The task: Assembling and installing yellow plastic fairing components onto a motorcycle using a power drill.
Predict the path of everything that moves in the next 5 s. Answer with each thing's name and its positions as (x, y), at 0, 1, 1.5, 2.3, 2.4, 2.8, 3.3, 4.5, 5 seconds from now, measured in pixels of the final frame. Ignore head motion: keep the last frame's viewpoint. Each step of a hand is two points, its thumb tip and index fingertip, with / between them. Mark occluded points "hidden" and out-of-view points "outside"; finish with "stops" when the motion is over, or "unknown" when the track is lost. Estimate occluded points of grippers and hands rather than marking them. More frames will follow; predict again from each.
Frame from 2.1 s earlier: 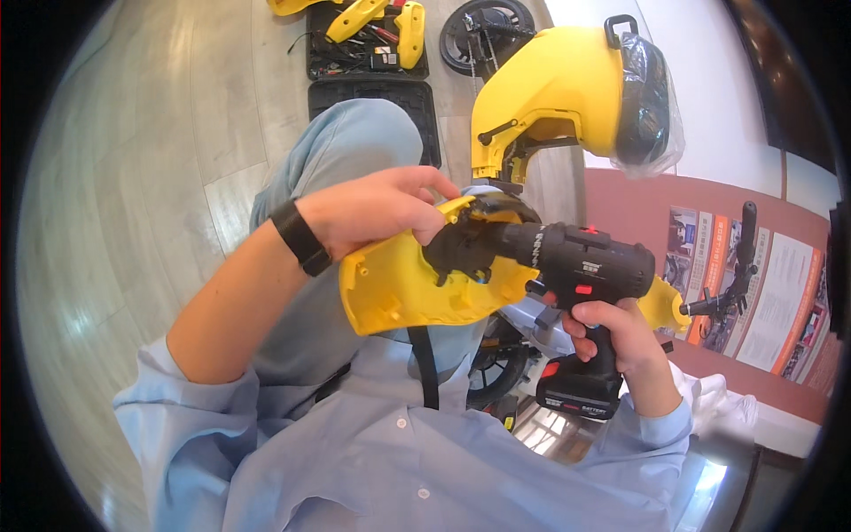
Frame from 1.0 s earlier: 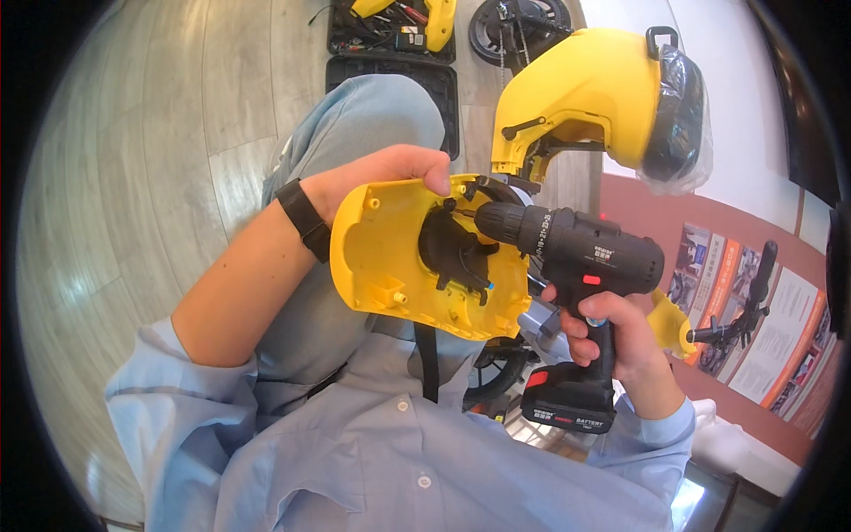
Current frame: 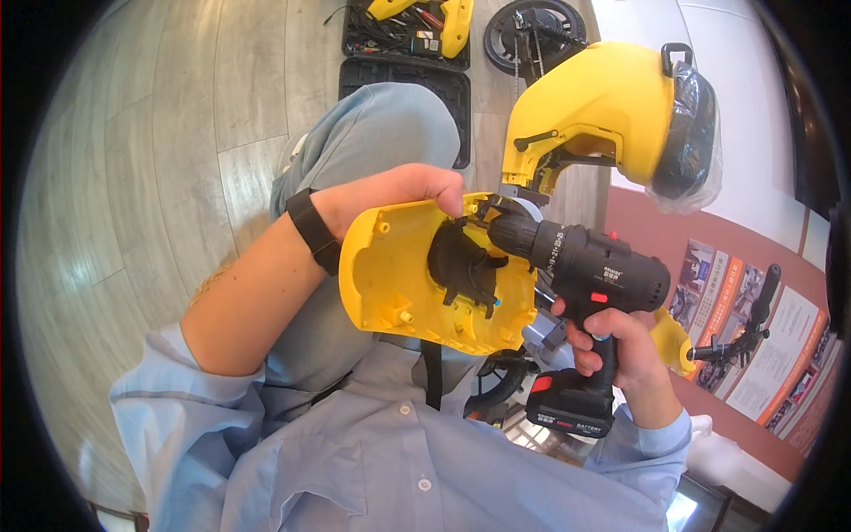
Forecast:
black cordless power drill: (594, 293) (591, 290) (590, 289) (589, 288) (589, 287) (589, 286) hidden (586, 286) (609, 323)
left hand: (451, 210)/(489, 230) (444, 216)/(487, 236) (440, 220)/(489, 230) (440, 219)/(486, 230) (441, 219)/(487, 230) (440, 218)/(484, 230) (438, 219)/(481, 232) (435, 218)/(480, 227) (432, 226)/(477, 219)

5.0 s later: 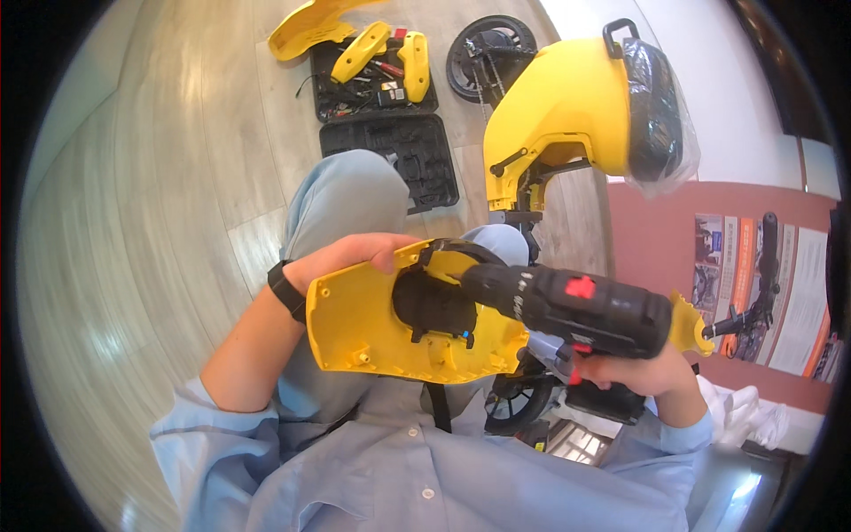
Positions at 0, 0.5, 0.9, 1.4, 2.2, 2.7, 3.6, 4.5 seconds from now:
black cordless power drill: (585, 326) (610, 418) (517, 407) (450, 377) (422, 344) (423, 339) hidden hidden
yellow upper handlebar fairing with black display: (418, 314) (438, 289) (455, 309) (444, 311) (437, 291) (417, 288) (512, 403) (558, 444)
left hand: (391, 272)/(442, 256) (301, 291)/(381, 220) (282, 381)/(364, 232) (284, 400)/(334, 265) (303, 438)/(339, 289) (262, 431)/(301, 316) (624, 251)/(621, 286) (572, 360)/(574, 397)
right hand: (581, 375)/(570, 342) (599, 438)/(586, 411) (498, 409)/(497, 404) (422, 377)/(436, 364) (395, 353)/(410, 344) (395, 346)/(416, 338) (566, 352)/(543, 338) (592, 450)/(578, 448)

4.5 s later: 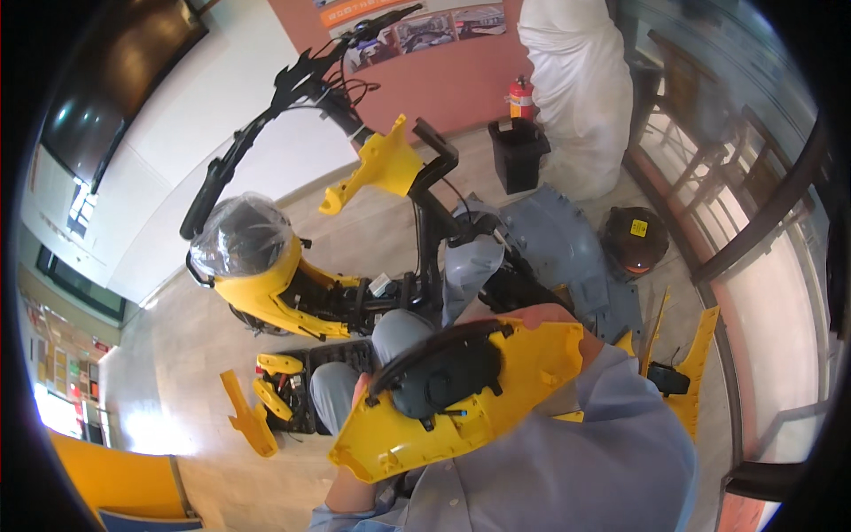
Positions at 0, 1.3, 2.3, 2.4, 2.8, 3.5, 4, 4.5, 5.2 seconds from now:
yellow upper handlebar fairing with black display: (452, 390) (306, 368) (219, 373) (208, 302) (187, 167) (244, 108) (256, 70) (274, 50) (271, 51)
black cable with connector: (362, 88) (362, 88) (320, 131) (340, 131) (337, 136) (326, 119) (307, 104) stops
left hand: (367, 376)/(401, 373) (269, 435)/(273, 384) (180, 401)/(187, 383) (158, 347)/(178, 332) (143, 213)/(165, 192) (219, 117)/(220, 116) (241, 83)/(237, 69) (258, 72)/(250, 51) (245, 77)/(249, 47)
right hand: (481, 339)/(459, 370) (396, 291)/(395, 288) (347, 133)/(346, 127) (362, 132)/(365, 129) (350, 138)/(356, 138) (311, 138)/(317, 130) (285, 126)/(292, 121) (288, 114)/(291, 117) (295, 115)/(299, 117)

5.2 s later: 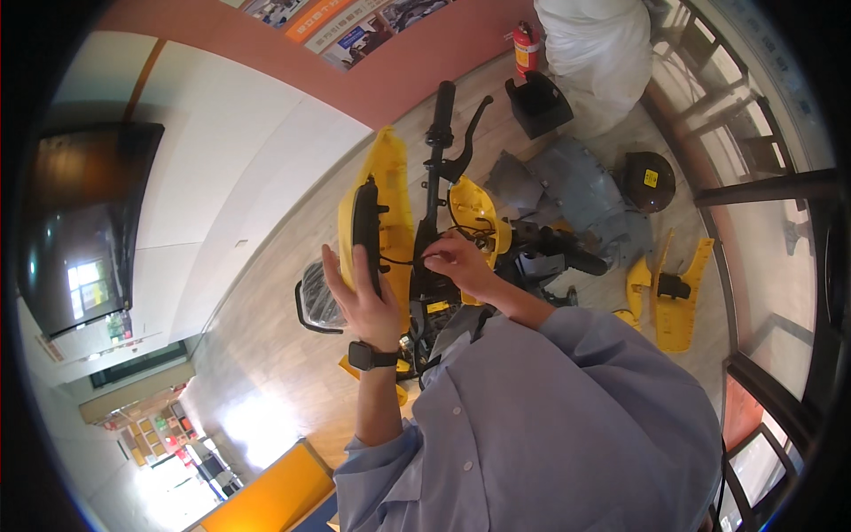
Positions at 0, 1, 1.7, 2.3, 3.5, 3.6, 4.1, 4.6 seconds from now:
yellow upper handlebar fairing with black display: (378, 233) (399, 226) stops
left hand: (376, 273)/(356, 246) (413, 263)/(416, 256) stops
right hand: (425, 265)/(424, 258) (430, 267)/(430, 256) (444, 267)/(439, 257) stops

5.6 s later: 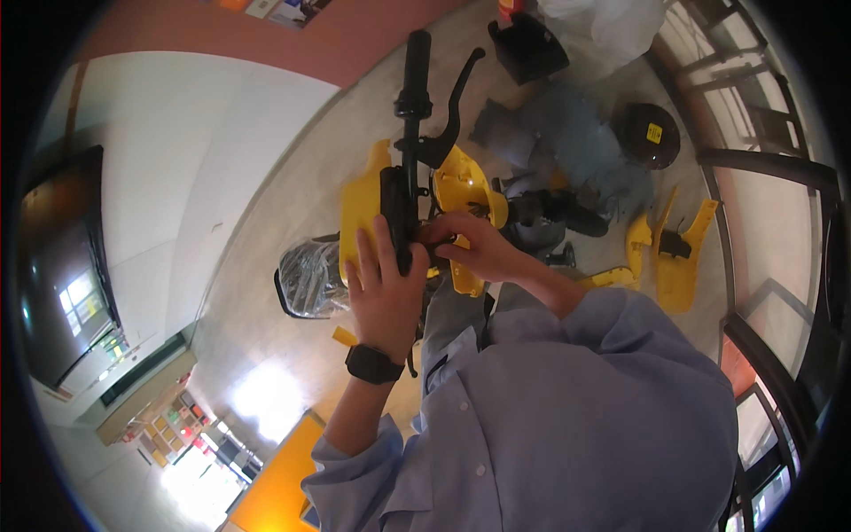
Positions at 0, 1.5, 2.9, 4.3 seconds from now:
yellow upper handlebar fairing with black display: (375, 215) (397, 214) (425, 191) (431, 211)
left hand: (403, 267)/(402, 255) (412, 253)/(369, 211) (430, 279)/(384, 225) (429, 296)/(390, 238)
right hand: (440, 252)/(429, 240) (402, 201)/(425, 181) (441, 226)/(469, 187) (434, 235)/(488, 185)

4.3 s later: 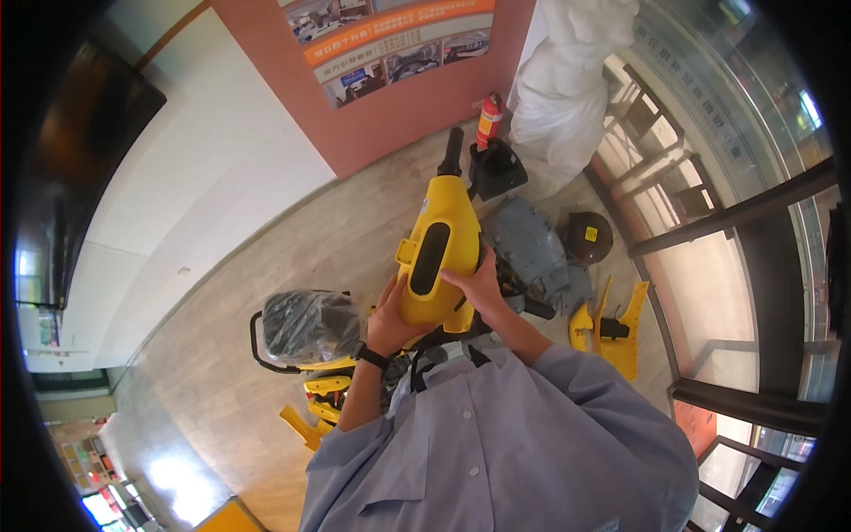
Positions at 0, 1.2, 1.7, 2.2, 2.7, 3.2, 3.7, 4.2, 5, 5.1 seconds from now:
yellow upper handlebar fairing with black display: (440, 255) (446, 260) (454, 257) (451, 253) (448, 256) (427, 251) (410, 254) (411, 257) (398, 258) (396, 258)
yellow lower handlebar fairing: (460, 317) (460, 317) (460, 317) (460, 317) (460, 317) (447, 280) (443, 275) (442, 266) (439, 272) (437, 273)
left hand: (431, 327)/(403, 275) (402, 305)/(411, 307) (408, 307)/(417, 309) (435, 320)/(415, 296) (425, 333)/(406, 301) (428, 325)/(386, 277) (407, 324)/(372, 279) (389, 300)/(374, 276) (368, 271)/(379, 281) (368, 268)/(382, 280)
right hand: (443, 271)/(480, 245) (452, 263)/(493, 231) (476, 253)/(497, 231) (471, 264)/(501, 238) (475, 275)/(495, 259) (463, 292)/(466, 295) (441, 304)/(463, 279) (418, 309)/(449, 281) (408, 327)/(437, 288) (404, 330)/(433, 289)

